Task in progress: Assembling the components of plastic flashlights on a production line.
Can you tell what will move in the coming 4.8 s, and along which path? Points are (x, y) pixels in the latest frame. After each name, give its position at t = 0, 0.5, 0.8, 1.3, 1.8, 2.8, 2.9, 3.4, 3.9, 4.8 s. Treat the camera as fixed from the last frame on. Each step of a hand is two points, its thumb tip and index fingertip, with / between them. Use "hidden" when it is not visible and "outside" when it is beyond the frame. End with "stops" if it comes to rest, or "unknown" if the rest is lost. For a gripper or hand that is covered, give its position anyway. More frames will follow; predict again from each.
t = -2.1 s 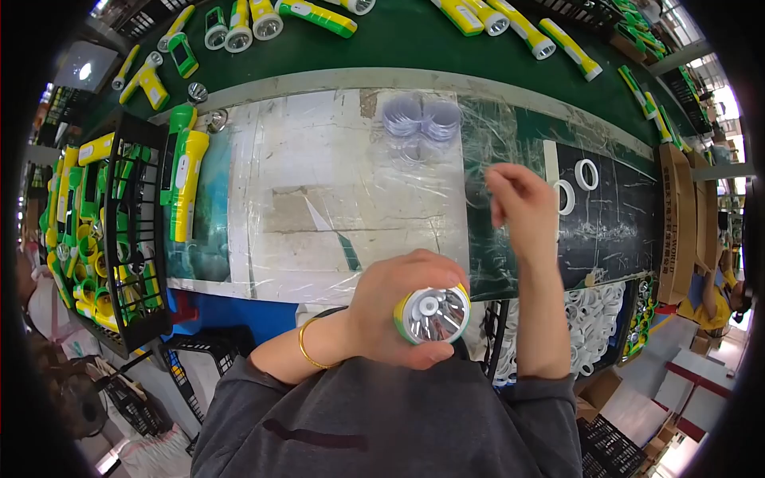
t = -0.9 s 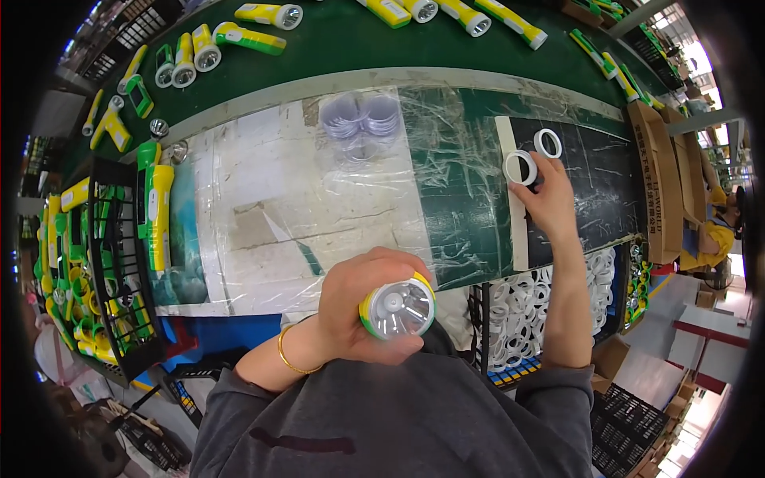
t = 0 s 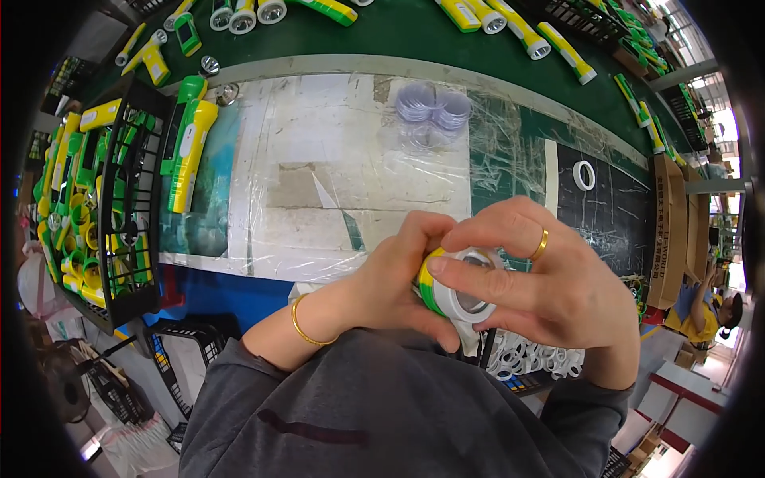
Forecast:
yellow and green flashlight: (452, 284) (463, 253) (413, 185) (406, 156) (405, 141) (414, 157) (430, 161) (434, 188) (470, 252) (470, 209)
white plastic ring: (465, 287) (473, 256) (467, 155) (435, 146) (399, 132) (435, 152) (453, 157) (448, 209) (476, 265) (456, 228)
left hand: (460, 331)/(458, 231) (489, 269)/(475, 220) (470, 183)/(455, 150) (449, 169)/(427, 133) (427, 151)/(412, 115) (447, 170)/(421, 137) (455, 186)/(436, 148) (470, 226)/(462, 169) (496, 285)/(499, 247) (506, 236)/(481, 196)
right hand: (480, 336)/(444, 280) (456, 347)/(492, 211) (445, 154)/(488, 135) (432, 132)/(460, 111) (413, 124)/(430, 57) (423, 136)/(437, 106) (520, 48)/(472, 90) (411, 211)/(440, 143) (461, 299)/(468, 212) (469, 280)/(470, 172)

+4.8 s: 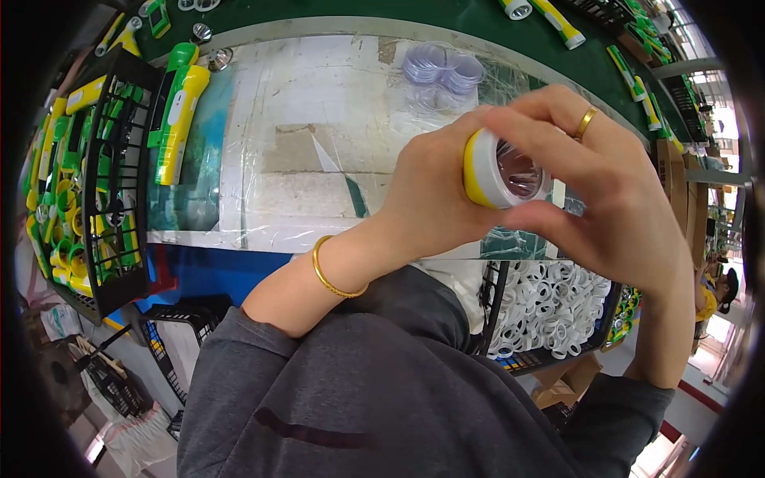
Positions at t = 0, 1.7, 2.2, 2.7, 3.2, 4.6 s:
yellow and green flashlight: (488, 170) (429, 198) (454, 98) (409, 143) outside outside
white plastic ring: (512, 167) (470, 121) (458, 88) (448, 63) hidden hidden
left hand: (525, 200)/(501, 155) (470, 198)/(501, 188) (487, 133)/(477, 98) (466, 125)/(460, 98) outside (518, 305)/(540, 254)
right hand: (498, 243)/(501, 121) (446, 128)/(439, 81) (451, 65)/(491, 78) outside/(467, 44) (602, 316)/(596, 308) (556, 292)/(558, 299)

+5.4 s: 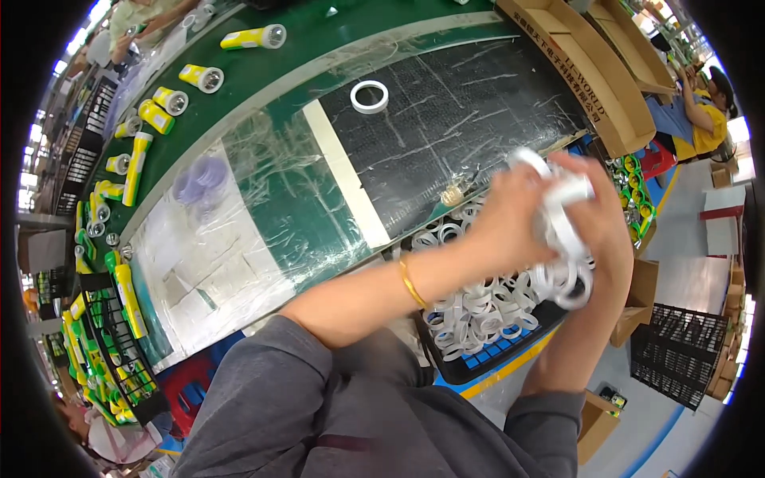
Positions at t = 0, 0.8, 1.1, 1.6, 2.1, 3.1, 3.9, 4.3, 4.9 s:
yellow and green flashlight: (129, 299) (129, 299) (129, 299) (129, 299) (126, 279) (203, 253) (207, 306) (210, 311) (207, 317)
bunch of white plastic rings: (557, 225) (352, 125) (355, 120) (345, 131) (347, 121) (294, 142) stops
left hand: (545, 254)/(555, 183) (315, 160)/(290, 104) (302, 166)/(304, 113) (312, 169)/(315, 120) (134, 255)/(117, 254) (228, 274)/(185, 226) (206, 342)/(188, 269) (206, 340)/(186, 280) (196, 332)/(180, 289)
right hand: (554, 194)/(553, 164) (392, 106)/(396, 62) (368, 232)/(362, 179) (373, 176)/(374, 133) (361, 161)/(351, 135) (203, 324)/(181, 289) (198, 340)/(197, 306) (209, 341)/(199, 305) (260, 181)/(246, 165)

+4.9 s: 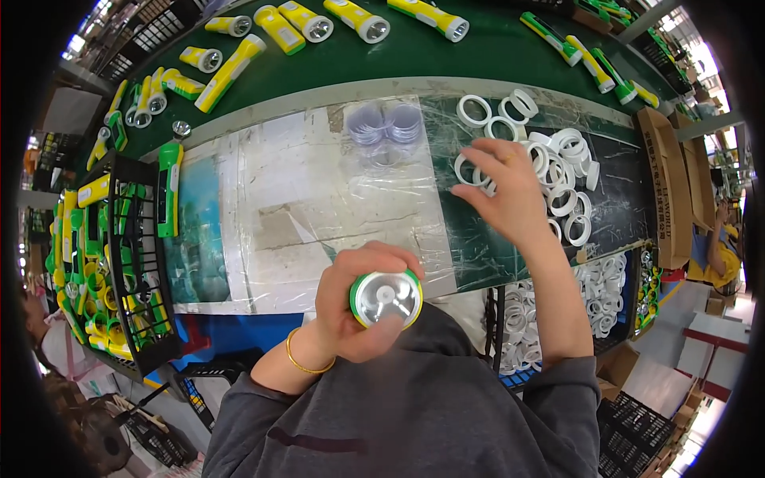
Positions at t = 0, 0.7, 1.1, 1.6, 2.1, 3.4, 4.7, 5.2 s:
yellow and green flashlight: (384, 300) (365, 305) (387, 290) (384, 304) (388, 301) (380, 297) (422, 250) (430, 286)
clear plastic lens: hidden (410, 190) (426, 239) (385, 300) (385, 302) hidden hidden hidden
white plastic ring: (502, 198) (502, 198) (502, 198) (502, 198) (504, 186) (353, 304) (412, 252) (427, 292)
left hand: (400, 324)/(397, 266) (374, 328)/(364, 267) (409, 315)/(386, 247) (419, 334)/(389, 259) (411, 338)/(383, 263) (415, 298)/(390, 256) (461, 266)/(431, 219) (457, 284)/(426, 245)
right hand: (474, 176)/(473, 155) (410, 201)/(410, 176) (435, 221)/(429, 213) (397, 291)/(404, 265) (488, 200)/(478, 152) (365, 340)/(346, 278) (379, 297)/(426, 224) (437, 364)/(432, 242)

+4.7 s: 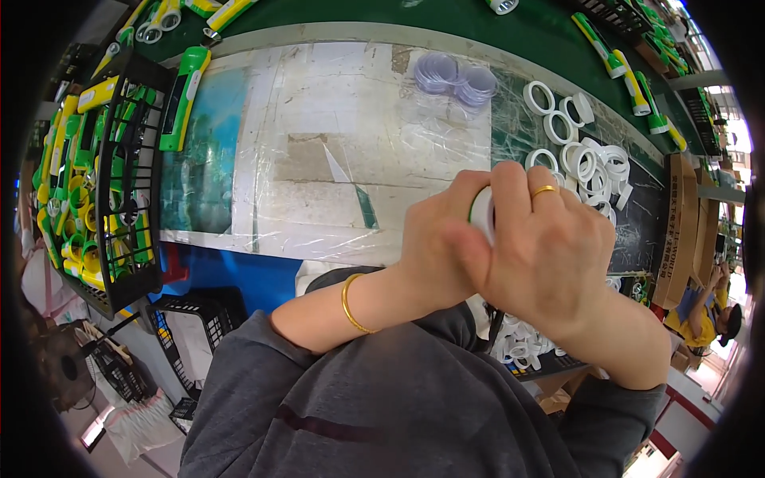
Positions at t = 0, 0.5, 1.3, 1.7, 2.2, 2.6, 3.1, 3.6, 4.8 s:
yellow and green flashlight: (476, 217) (479, 264) (464, 229) (466, 193) (467, 315) (473, 325) (484, 169) (485, 183) (476, 176)
white plastic ring: (491, 216) (494, 265) (481, 226) (484, 178) (489, 206) (495, 181) (500, 157) (507, 173) (494, 146)
left hand: (515, 244)/(500, 187) (509, 262)/(498, 213) (511, 243)/(491, 178) (499, 201)/(485, 150) (465, 258)/(507, 222) (464, 345)/(476, 320) (502, 182)/(483, 135) (521, 197)/(496, 143) (518, 219)/(514, 183)
right hand: (436, 259)/(501, 191) (481, 344)/(508, 211) (479, 272)/(480, 169) (484, 175)/(495, 127) (460, 219)/(453, 159) (463, 340)/(455, 290) (487, 208)/(494, 85) (500, 261)/(525, 117) (458, 159)/(500, 130)

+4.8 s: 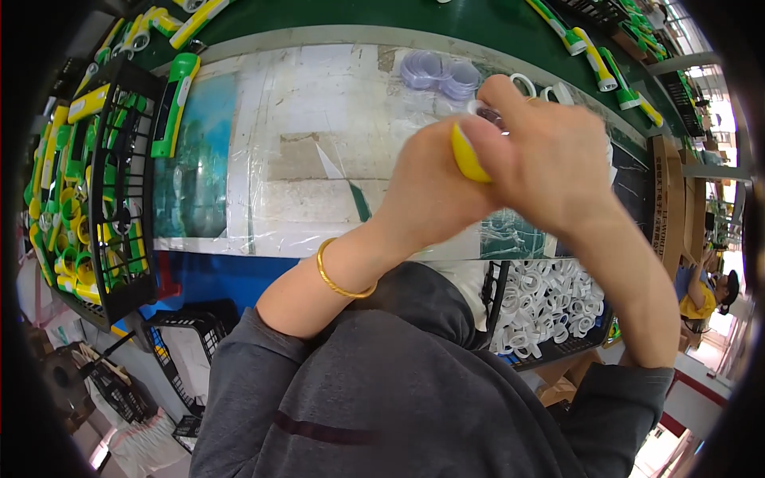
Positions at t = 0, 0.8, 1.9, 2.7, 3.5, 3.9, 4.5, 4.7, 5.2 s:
yellow and green flashlight: (472, 153) (486, 148) (462, 184) (358, 12) outside stops
yellow and green flashlight: (174, 104) (174, 104) (174, 104) (174, 104) (281, 93) (459, 232) (446, 257) stops
white plastic ring: (488, 123) (509, 138) (508, 130) outside outside outside hidden hidden hidden
left hand: (511, 198)/(504, 164) (511, 181)/(494, 135) (501, 210)/(508, 172) outside (293, 127)/(275, 66) (472, 280)/(474, 183) (470, 324)/(486, 215) (466, 327)/(485, 221) (469, 318)/(483, 225)
right hand: (452, 141)/(488, 115) (513, 202)/(547, 113) (471, 136)/(463, 99) (510, 149)/(487, 142) (438, 227)/(446, 163) (513, 212)/(506, 172) (458, 292)/(457, 254) (459, 303)/(447, 256) (457, 295)/(461, 252)

